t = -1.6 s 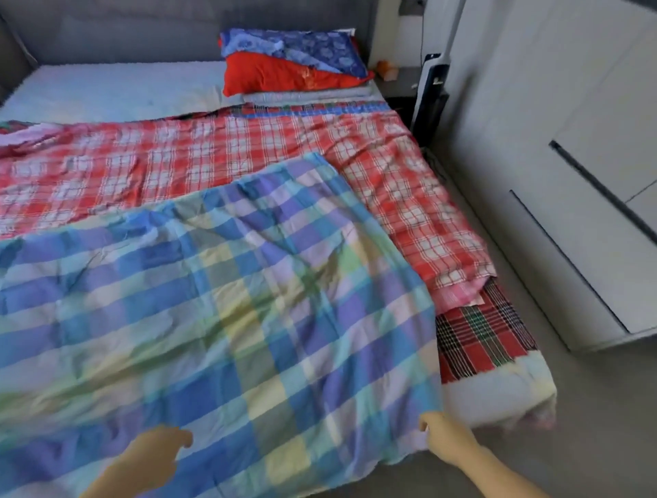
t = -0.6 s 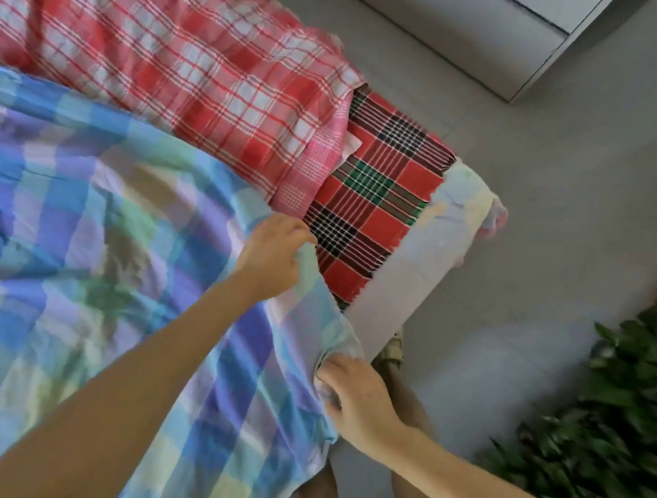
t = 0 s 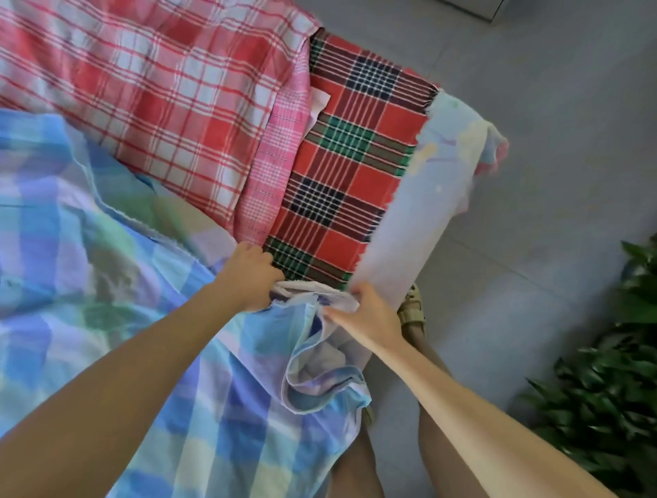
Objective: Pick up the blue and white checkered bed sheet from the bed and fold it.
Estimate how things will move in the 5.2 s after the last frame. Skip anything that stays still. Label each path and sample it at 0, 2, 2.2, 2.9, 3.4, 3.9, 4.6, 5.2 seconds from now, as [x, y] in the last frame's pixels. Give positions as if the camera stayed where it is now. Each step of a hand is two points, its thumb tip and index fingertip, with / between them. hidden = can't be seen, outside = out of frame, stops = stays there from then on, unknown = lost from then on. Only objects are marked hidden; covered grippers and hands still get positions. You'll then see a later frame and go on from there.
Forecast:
blue and white checkered bed sheet: [113, 308] [184, 267] [197, 268] [209, 275] [242, 261] [156, 249] [44, 237] outside
right hand: [320, 304]/[343, 298] [387, 204]/[411, 187] [404, 197]/[419, 193] [381, 222]/[394, 223] [443, 203]/[445, 211] [213, 147]/[217, 138] [55, 147]/[57, 138] outside

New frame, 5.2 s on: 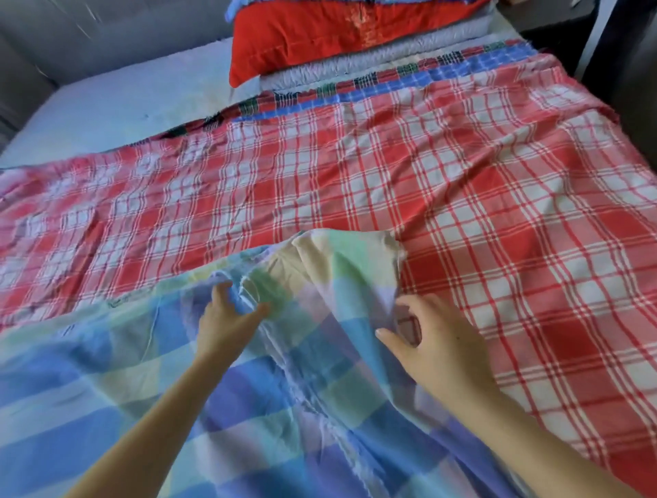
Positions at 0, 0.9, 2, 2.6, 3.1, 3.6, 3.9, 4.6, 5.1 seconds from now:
blue and white checkered bed sheet: [251, 406] [320, 339] [299, 379] [327, 310] [374, 314] [366, 298] [391, 279] [396, 388] [342, 450]
left hand: [271, 303]/[236, 291] [317, 261]/[311, 241] [253, 281]/[237, 273] [379, 154]/[372, 151] [396, 172]/[391, 168] [404, 160]/[401, 169] [439, 116]/[450, 125] [432, 254]/[435, 246] [549, 473]/[504, 397]
right hand: [377, 327]/[393, 311] [429, 159]/[422, 129] [503, 277]/[522, 240] [493, 282]/[516, 238] [496, 280]/[516, 236] [495, 279]/[518, 235] [495, 276]/[517, 233] [500, 278]/[516, 237] outside

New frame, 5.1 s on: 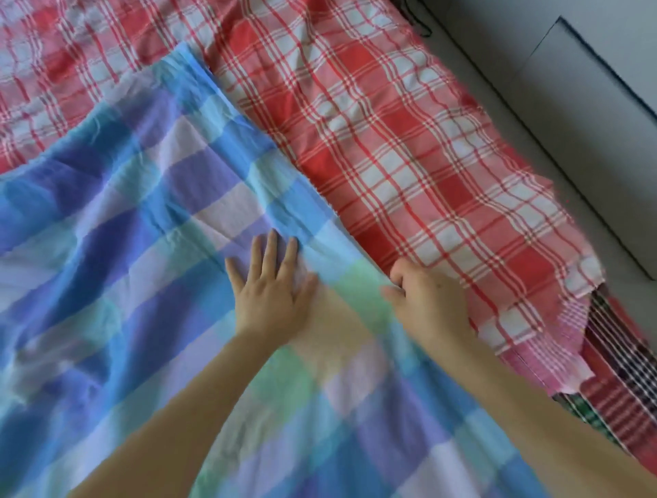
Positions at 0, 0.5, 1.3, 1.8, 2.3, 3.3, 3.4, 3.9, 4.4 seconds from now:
blue and white checkered bed sheet: [164, 339] [115, 445] [129, 437] [129, 437] outside outside outside outside outside
left hand: [314, 274]/[290, 237] [231, 357]/[214, 317] outside outside outside outside outside outside outside
right hand: [390, 294]/[401, 291] [393, 428]/[383, 381] [294, 472]/[291, 424] outside outside outside outside outside outside

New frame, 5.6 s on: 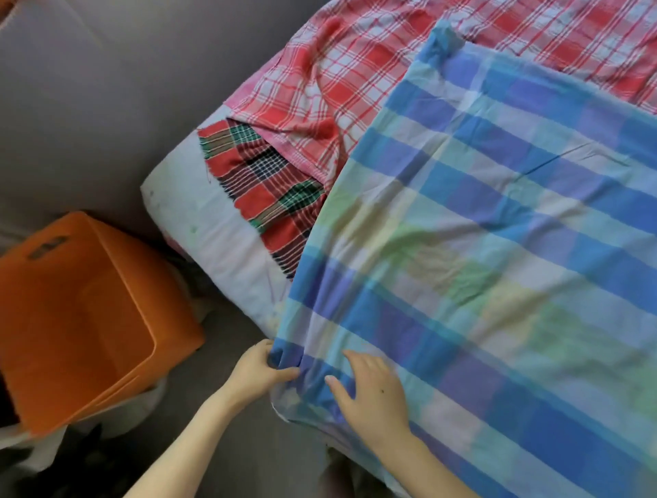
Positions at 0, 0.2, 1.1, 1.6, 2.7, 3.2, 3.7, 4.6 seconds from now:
blue and white checkered bed sheet: [503, 277] [501, 292] [580, 359] [590, 429] outside outside outside outside
left hand: [301, 370]/[295, 361] [304, 373]/[294, 381] outside outside outside outside outside outside
right hand: [326, 378]/[338, 367] [283, 467]/[326, 378] [367, 458]/[365, 442] outside outside outside outside outside

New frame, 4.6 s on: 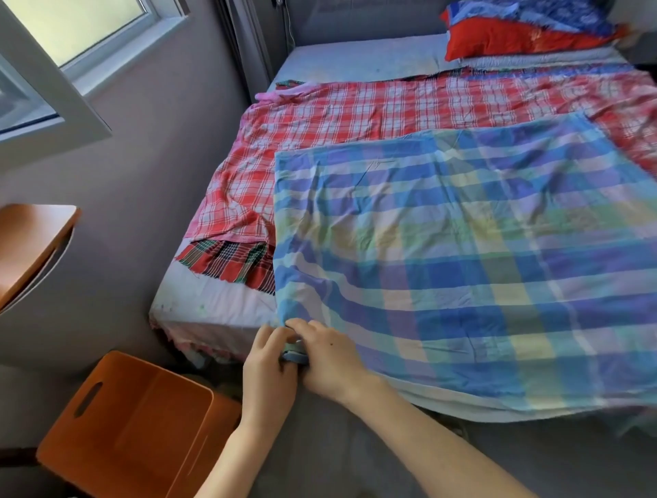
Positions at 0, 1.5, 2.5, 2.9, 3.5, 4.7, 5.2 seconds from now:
blue and white checkered bed sheet: [483, 236] [445, 174] outside outside outside outside outside
right hand: [296, 361]/[283, 315] [444, 284]/[449, 268] outside outside outside outside outside

